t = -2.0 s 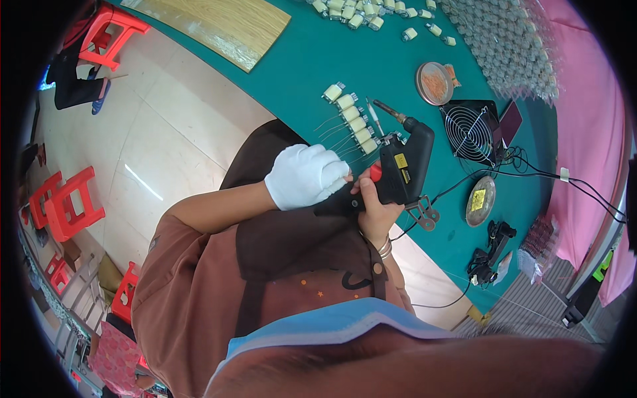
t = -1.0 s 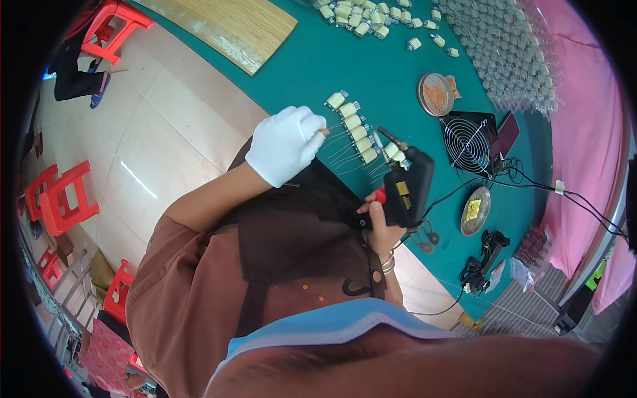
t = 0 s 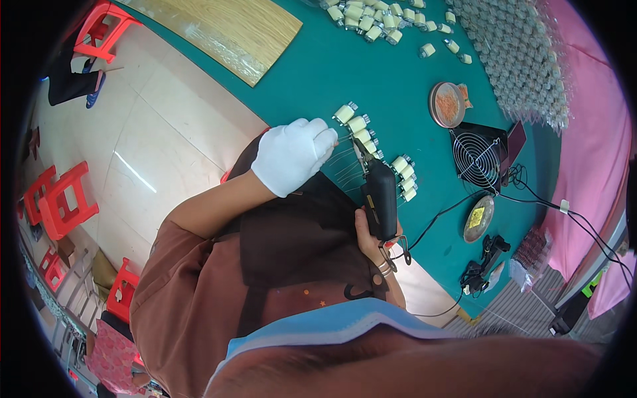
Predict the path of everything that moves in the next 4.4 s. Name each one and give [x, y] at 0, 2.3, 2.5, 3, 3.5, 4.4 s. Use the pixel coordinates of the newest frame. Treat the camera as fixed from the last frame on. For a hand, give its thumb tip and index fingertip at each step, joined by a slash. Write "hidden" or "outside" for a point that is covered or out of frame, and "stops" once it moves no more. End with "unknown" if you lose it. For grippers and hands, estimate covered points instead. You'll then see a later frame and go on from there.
black soldering gun with red trigger: [380, 197] [387, 198] [388, 199] [418, 217] [412, 212] [376, 188]
right hand: [354, 213]/[369, 204] [356, 214]/[370, 202] [357, 214]/[369, 203] [384, 222]/[386, 203] [380, 219]/[382, 201] [354, 208]/[367, 195]

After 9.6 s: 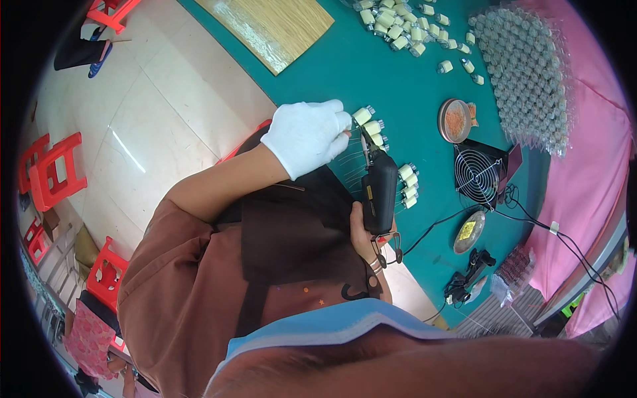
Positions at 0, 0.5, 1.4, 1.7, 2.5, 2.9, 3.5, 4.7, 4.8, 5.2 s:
black soldering gun with red trigger: [379, 191] [379, 192] [414, 235] [423, 227] [409, 214] [410, 214] [407, 205] [394, 213] [392, 212] [377, 205]
left hand: [343, 133]/[336, 131] [341, 132]/[336, 131] [374, 113]/[370, 105] [449, 107]/[447, 104] [457, 108]/[452, 104] [421, 94]/[420, 88] [342, 110]/[340, 98] [334, 146]/[335, 137] [335, 144]/[336, 136] [344, 150]/[337, 146]
right hand: [351, 207]/[366, 200] [351, 208]/[365, 201] [378, 233]/[384, 211] [392, 229]/[398, 208] [377, 215]/[382, 205] [377, 218]/[388, 200] [369, 214]/[375, 199] [369, 222]/[373, 213] [367, 222]/[371, 213] [352, 219]/[367, 208]

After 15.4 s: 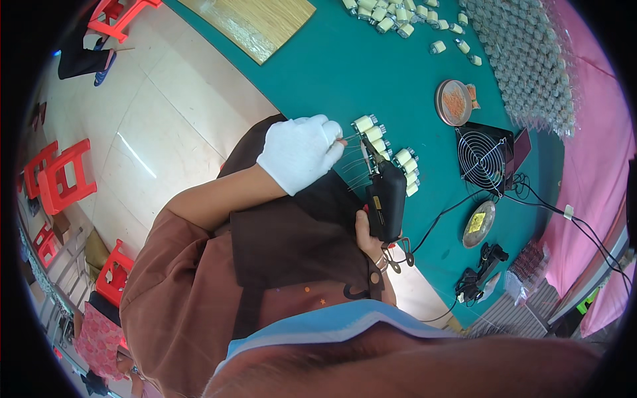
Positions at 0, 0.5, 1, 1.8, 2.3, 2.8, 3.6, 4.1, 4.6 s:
black soldering gun with red trigger: [388, 200] [382, 193] [380, 192] [380, 190] [378, 191] [384, 190] [454, 237] [441, 231] [441, 223]
right hand: [355, 215]/[368, 203] [351, 210]/[365, 197] [349, 209]/[366, 198] [349, 208]/[364, 198] [349, 208]/[365, 197] [352, 207]/[365, 199] [426, 236]/[433, 221] [414, 229]/[424, 217] [412, 223]/[423, 213]

